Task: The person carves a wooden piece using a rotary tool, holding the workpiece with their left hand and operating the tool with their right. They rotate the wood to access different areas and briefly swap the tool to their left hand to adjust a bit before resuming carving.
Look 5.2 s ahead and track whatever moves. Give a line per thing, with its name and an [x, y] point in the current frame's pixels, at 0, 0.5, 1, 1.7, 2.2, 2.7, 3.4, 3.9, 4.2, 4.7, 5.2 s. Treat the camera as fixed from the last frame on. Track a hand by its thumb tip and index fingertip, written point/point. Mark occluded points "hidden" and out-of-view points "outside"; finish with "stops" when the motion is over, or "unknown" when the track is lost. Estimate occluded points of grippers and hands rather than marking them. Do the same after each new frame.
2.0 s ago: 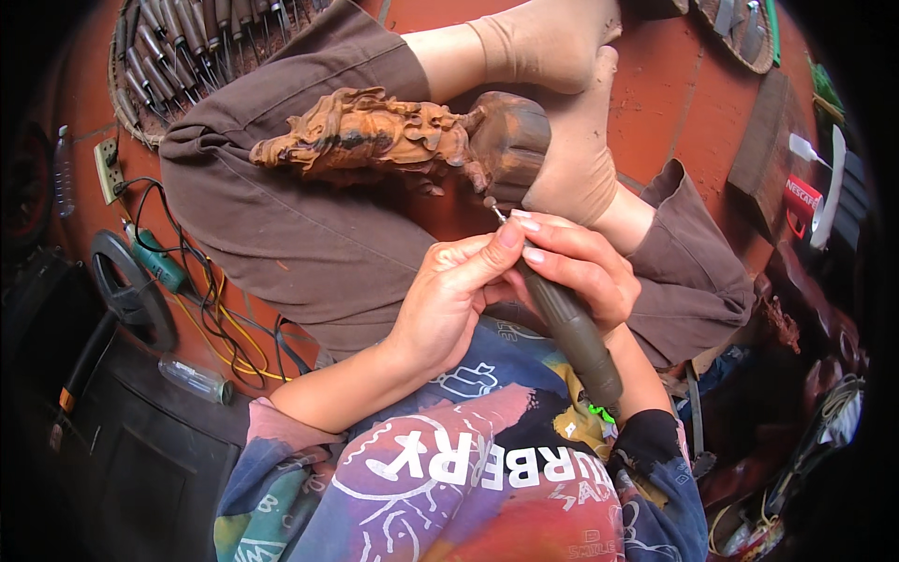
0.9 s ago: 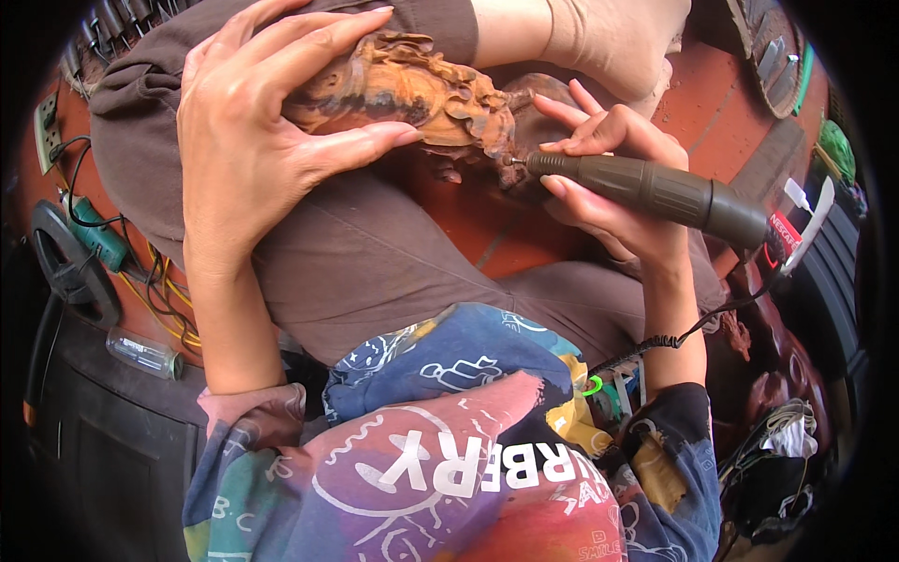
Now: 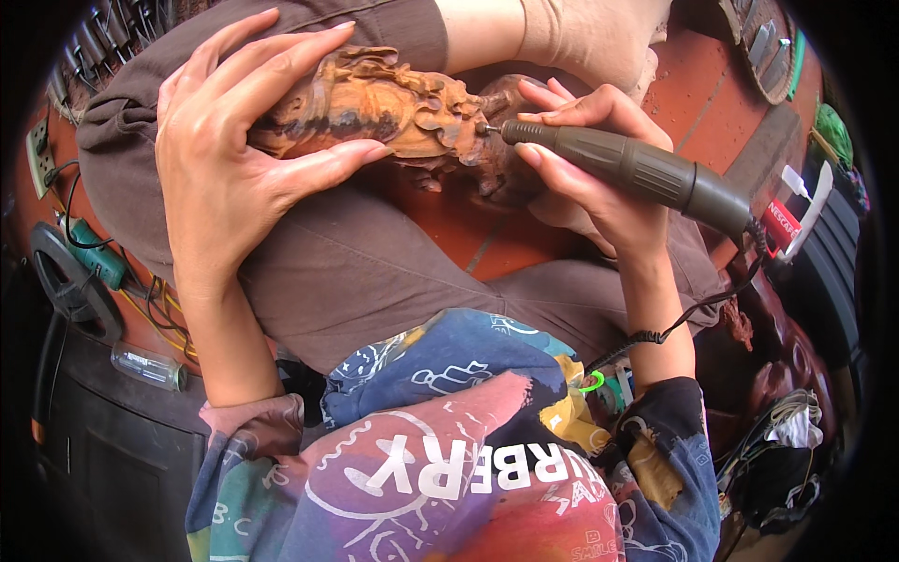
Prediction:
carved wooden figurine: [400, 115] hidden hidden [426, 125] [465, 96] [464, 105] [461, 103] stops
dark green corded rotary tool: [632, 167] [631, 165] [636, 162] [682, 178] [631, 220] [620, 206] [604, 210] stops
right hand: [529, 151]/[553, 130] [527, 148]/[549, 126] [525, 147]/[550, 126] [615, 165]/[650, 145] [555, 202]/[591, 171] [543, 181]/[571, 156] [525, 178]/[549, 153] [528, 182]/[553, 157] [529, 169]/[554, 145] [533, 180]/[555, 156] [528, 182]/[553, 158]

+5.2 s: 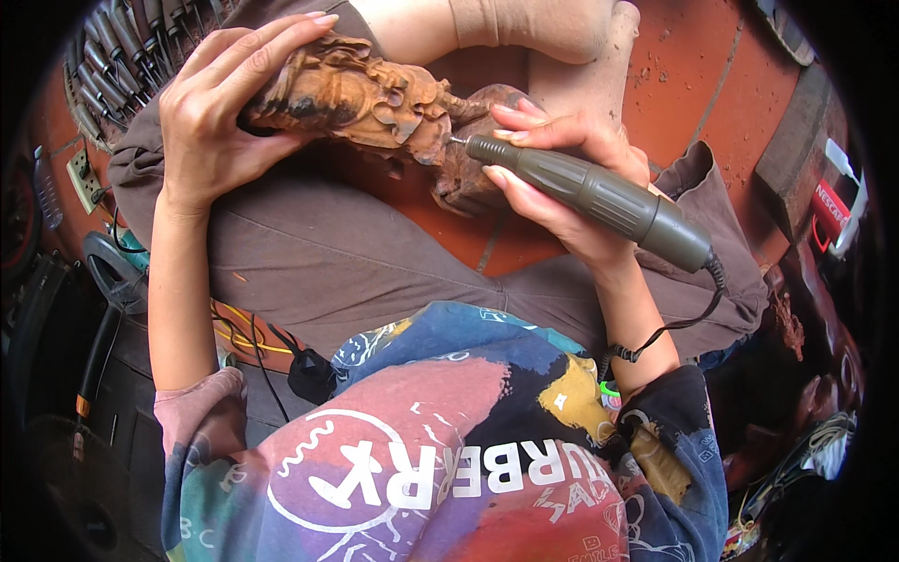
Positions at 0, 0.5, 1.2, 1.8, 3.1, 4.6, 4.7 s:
dark green corded rotary tool: [590, 192] [590, 194] [585, 193] [589, 195] [580, 216] [577, 228] [577, 227]
right hand: [498, 172]/[515, 143] [500, 169]/[518, 139] [498, 164]/[515, 134] [498, 164]/[517, 136] [495, 185]/[515, 160] [492, 193]/[517, 168] [492, 192]/[517, 168]

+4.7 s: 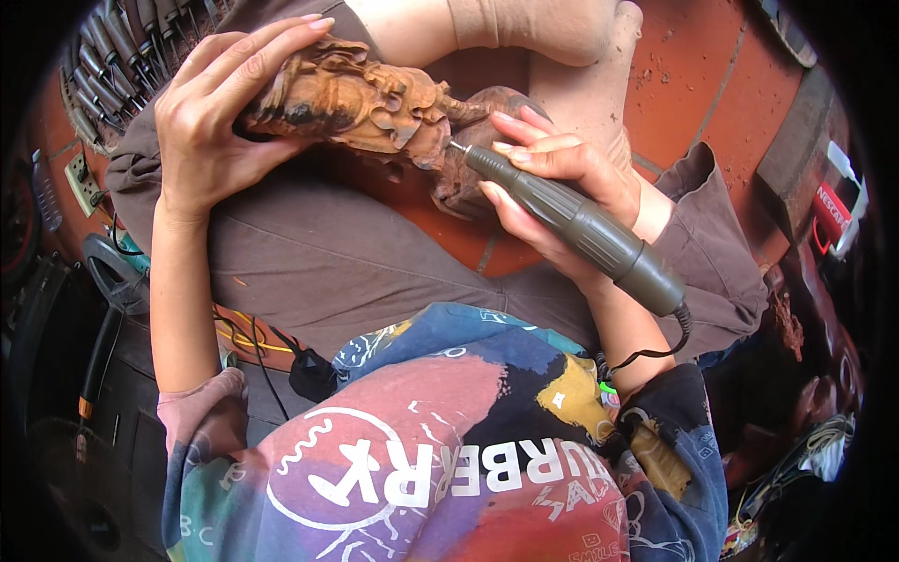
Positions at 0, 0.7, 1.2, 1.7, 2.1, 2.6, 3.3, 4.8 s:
dark green corded rotary tool: [577, 223] [576, 219] [581, 212] [580, 206] [582, 204] [577, 204] [583, 203] [586, 201]
left hand: [298, 114]/[322, 26] [303, 107]/[330, 19] [308, 104]/[330, 15] [311, 106]/[334, 13] [310, 107]/[334, 13] [310, 106]/[333, 13] [311, 107]/[336, 12] [326, 100]/[325, 13]
right hand: [492, 188]/[517, 164] [491, 185]/[517, 163] [497, 175]/[525, 154] [491, 169]/[514, 150] stops

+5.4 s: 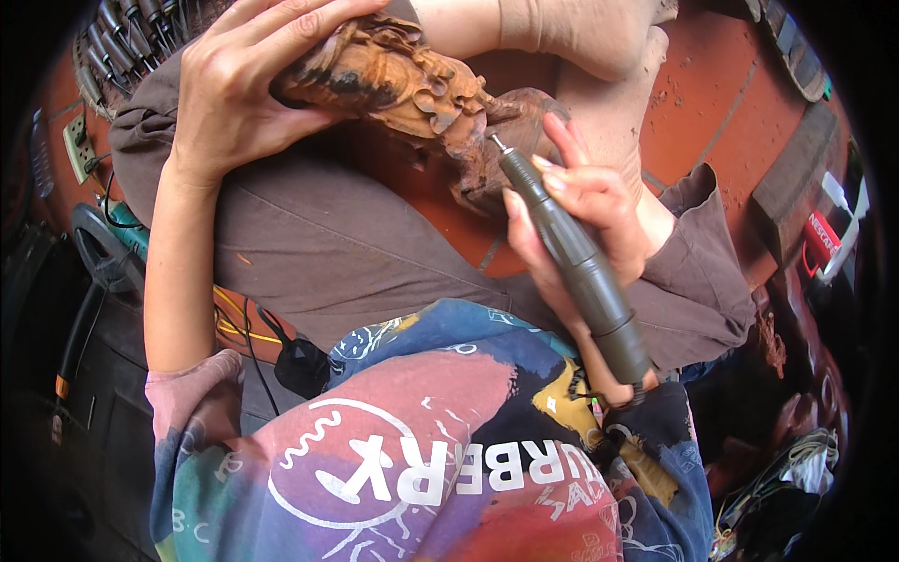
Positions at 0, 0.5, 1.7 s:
dark green corded rotary tool: [576, 261] [536, 265] [541, 274]
right hand: [506, 200]/[545, 189] [487, 191]/[516, 187] [487, 194]/[513, 191]

